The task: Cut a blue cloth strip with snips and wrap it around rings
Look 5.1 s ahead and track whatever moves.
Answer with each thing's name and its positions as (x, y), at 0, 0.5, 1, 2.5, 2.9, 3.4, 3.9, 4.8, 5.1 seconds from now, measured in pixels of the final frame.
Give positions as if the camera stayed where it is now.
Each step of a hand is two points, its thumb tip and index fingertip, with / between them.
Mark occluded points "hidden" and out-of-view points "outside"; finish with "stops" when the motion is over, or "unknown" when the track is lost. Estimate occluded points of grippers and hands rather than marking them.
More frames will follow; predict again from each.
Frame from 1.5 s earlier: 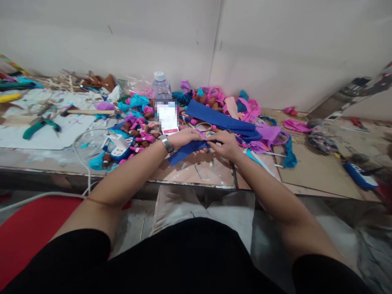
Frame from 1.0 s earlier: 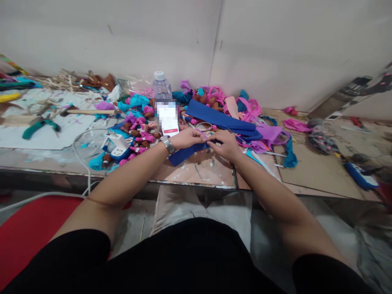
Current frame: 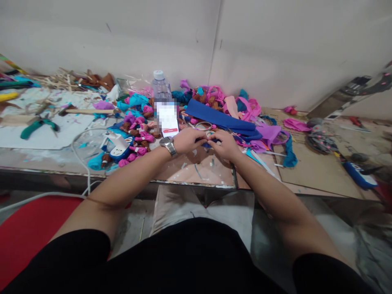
dark blue cloth strip: (201, 143) (206, 142) (205, 140) (192, 150) stops

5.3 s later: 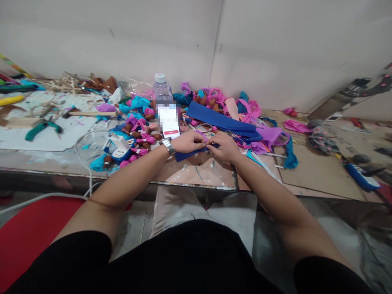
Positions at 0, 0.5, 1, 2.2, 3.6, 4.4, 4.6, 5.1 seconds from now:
dark blue cloth strip: (193, 153) (204, 145) (206, 145) (204, 144) (205, 146) (205, 144) (208, 139) (208, 128)
left hand: (207, 146)/(200, 149) (206, 144)/(204, 146) (206, 145)/(204, 146) (203, 147)/(203, 146) (207, 146)/(202, 147) (209, 146)/(203, 148) (206, 141)/(201, 143) (199, 130)/(196, 135)
right hand: (207, 146)/(206, 147) (208, 144)/(207, 145) (209, 145)/(208, 146) (208, 145)/(208, 146) (210, 145)/(209, 147) (209, 145)/(209, 146) (211, 141)/(210, 133) (224, 132)/(219, 129)

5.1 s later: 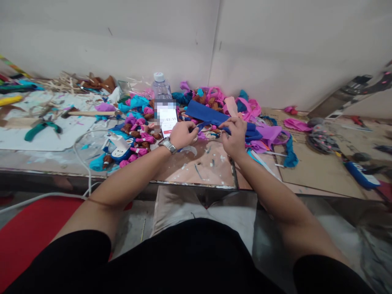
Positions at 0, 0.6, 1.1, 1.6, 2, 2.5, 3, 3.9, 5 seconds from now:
dark blue cloth strip: (208, 127) (208, 138) (206, 141) (206, 143) (204, 143) (196, 149) stops
left hand: (199, 129)/(195, 134) (203, 140)/(200, 142) (206, 142)/(203, 144) (207, 143)/(202, 146) (204, 143)/(201, 146) (206, 145)/(203, 149) (208, 142)/(206, 149) (205, 143)/(201, 148) (206, 142)/(203, 146)
right hand: (224, 131)/(219, 128) (223, 131)/(219, 122) (209, 141)/(208, 141) (208, 142)/(210, 142) (209, 142)/(210, 142) (207, 144)/(205, 142) stops

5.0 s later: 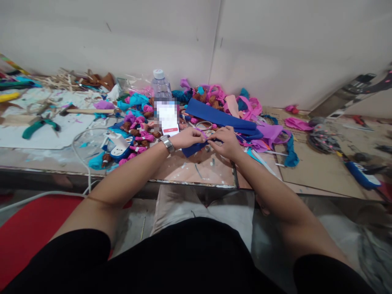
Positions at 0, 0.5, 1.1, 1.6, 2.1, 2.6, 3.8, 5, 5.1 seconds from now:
dark blue cloth strip: (195, 149) (196, 149) (204, 137) (207, 131) (208, 138) (205, 142) (204, 143) (209, 140) (209, 140)
left hand: (206, 141)/(203, 145) (207, 143)/(205, 146) (203, 136)/(205, 135) (197, 128)/(201, 128) (205, 136)/(206, 135) (208, 140)/(205, 144) (211, 140)/(204, 145) (208, 138)/(206, 140) (208, 138)/(206, 139)
right hand: (208, 142)/(207, 142) (208, 143)/(206, 142) (214, 136)/(212, 136) (217, 133)/(215, 132) (212, 138)/(210, 138) (209, 142)/(207, 141) (208, 141)/(207, 140) stops

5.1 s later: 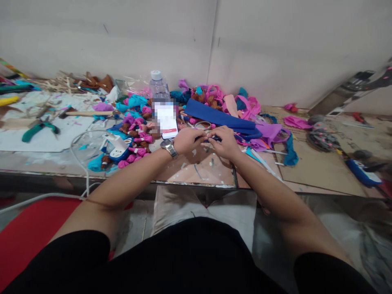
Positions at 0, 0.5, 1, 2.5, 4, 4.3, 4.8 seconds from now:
left hand: (207, 138)/(205, 140) (206, 139)/(205, 139) (205, 138)/(205, 139) (206, 141)/(207, 140) (205, 142)/(204, 143) (206, 142)/(203, 145) (207, 143)/(204, 148)

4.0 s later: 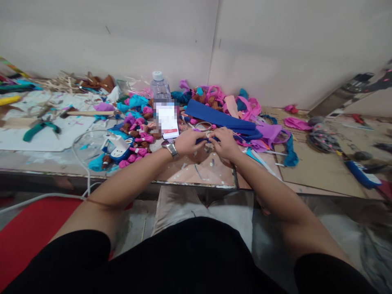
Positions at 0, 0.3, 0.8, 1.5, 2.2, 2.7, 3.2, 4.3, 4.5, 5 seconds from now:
dark blue cloth strip: (207, 140) (206, 140) (205, 140) (196, 147) (196, 148) (204, 144) (206, 142) (212, 139) stops

